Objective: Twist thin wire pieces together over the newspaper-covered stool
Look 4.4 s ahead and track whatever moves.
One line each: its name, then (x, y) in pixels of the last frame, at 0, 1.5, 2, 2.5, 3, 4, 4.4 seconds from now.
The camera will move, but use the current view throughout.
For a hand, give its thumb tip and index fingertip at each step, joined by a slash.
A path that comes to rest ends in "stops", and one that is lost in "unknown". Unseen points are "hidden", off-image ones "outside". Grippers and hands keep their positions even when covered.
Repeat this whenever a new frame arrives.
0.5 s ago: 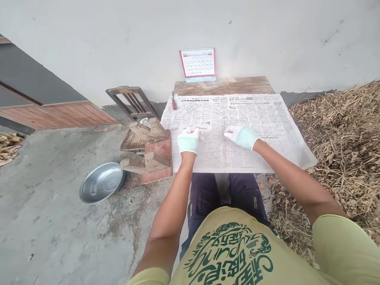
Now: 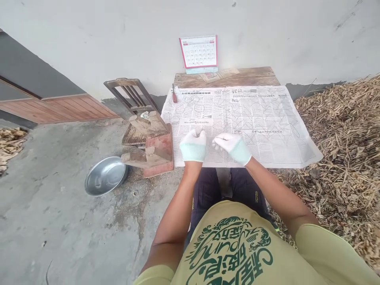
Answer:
thin metal wire piece: (210, 139) (210, 150) (214, 148) (215, 154) stops
left hand: (202, 132)/(206, 137) (189, 133)/(194, 133) (198, 137)/(206, 139) (196, 135)/(207, 139) (205, 149)/(209, 147) (210, 151)/(210, 149) (212, 152)/(211, 148)
right hand: (215, 139)/(212, 146) (225, 154)/(223, 159) (226, 152)/(223, 153) (224, 150)/(223, 150) (224, 150)/(220, 146) (222, 152)/(216, 149) (223, 154)/(217, 149)

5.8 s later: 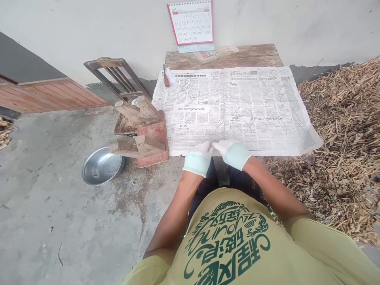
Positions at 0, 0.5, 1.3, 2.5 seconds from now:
thin metal wire piece: (212, 146) (213, 149) (216, 158) (209, 153)
left hand: (211, 146)/(210, 149) (206, 146)/(205, 155) (211, 152)/(211, 163) (205, 149)/(207, 158)
right hand: (222, 151)/(216, 151) (216, 141)/(211, 139) (214, 138)/(210, 141) (214, 146)/(211, 154)

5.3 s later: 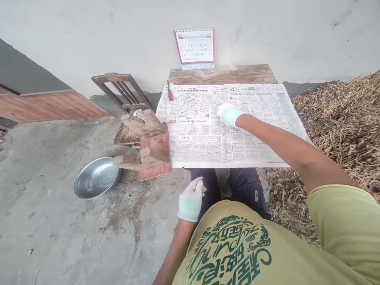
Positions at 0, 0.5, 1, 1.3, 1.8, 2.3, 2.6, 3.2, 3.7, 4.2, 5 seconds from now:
thin metal wire piece: hidden (221, 115) (229, 126) (222, 143) (215, 153) (214, 156) (212, 155) (214, 157) (215, 154) stops
left hand: (200, 181)/(202, 179) (201, 182)/(203, 180) (200, 160)/(196, 152) (214, 147)/(213, 140) (210, 149)/(212, 147) (208, 150)/(208, 149) (205, 149)/(205, 149) (207, 150)/(213, 160) (211, 155)/(211, 149) (212, 158)/(213, 152) (216, 158)/(212, 146)

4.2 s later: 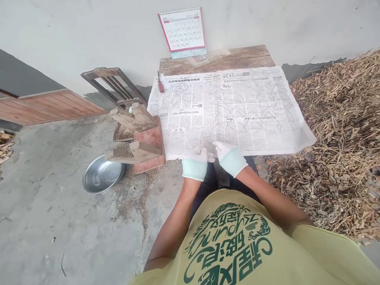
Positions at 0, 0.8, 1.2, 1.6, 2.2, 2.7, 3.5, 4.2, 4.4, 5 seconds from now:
thin metal wire piece: (210, 145) (211, 143) (212, 145) (214, 150) (211, 157) (219, 158) (221, 158) (223, 155) (224, 155) (226, 154)
left hand: (205, 149)/(207, 143) (209, 148)/(205, 137) (212, 148)/(212, 145) (208, 145)/(212, 149) (207, 144)/(208, 154) (212, 151)/(213, 145) (217, 156)/(219, 164) (216, 155)/(217, 162) (218, 153)/(217, 164) (223, 160)/(225, 157)
right hand: (217, 147)/(211, 144) (218, 148)/(211, 146) (220, 151)/(214, 151) (219, 149)/(215, 148) (215, 162)/(208, 159) (223, 155)/(222, 165) (225, 154)/(220, 153) (230, 146)/(224, 148) (229, 145)/(223, 147) (228, 143)/(222, 146)

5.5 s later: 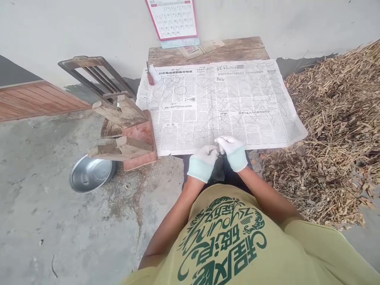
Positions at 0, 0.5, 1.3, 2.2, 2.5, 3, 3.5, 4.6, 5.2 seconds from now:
thin metal wire piece: (219, 150) (219, 151) (221, 157) (216, 152) (216, 153) (216, 154) (219, 157) (214, 154) (217, 159)
left hand: (214, 151)/(218, 149) (215, 152)/(219, 149) (212, 150)/(214, 159) (211, 148)/(214, 151) (212, 149)/(215, 148) (212, 149)/(216, 156) (212, 154)/(215, 155) (210, 151)/(212, 151) (213, 157)/(216, 160)
right hand: (218, 140)/(216, 147) (217, 139)/(216, 144) (221, 139)/(220, 144) (220, 145)/(215, 151) (219, 147)/(216, 155) (217, 148)/(211, 149) (220, 139)/(215, 141) (215, 149)/(215, 157) (210, 141)/(209, 147)

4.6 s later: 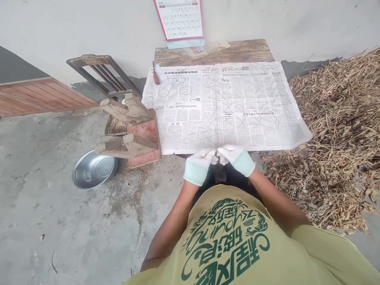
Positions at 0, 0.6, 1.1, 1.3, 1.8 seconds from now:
thin metal wire piece: (218, 154) (220, 159) (219, 164) (216, 160) (214, 154)
left hand: (214, 151)/(216, 151) (216, 157)/(219, 160) (216, 161)/(216, 164) (212, 157)/(213, 160) (208, 149)/(211, 151)
right hand: (219, 149)/(219, 157) (214, 140)/(213, 147) (214, 142)/(215, 152) (217, 139)/(214, 149) (219, 153)/(219, 161)

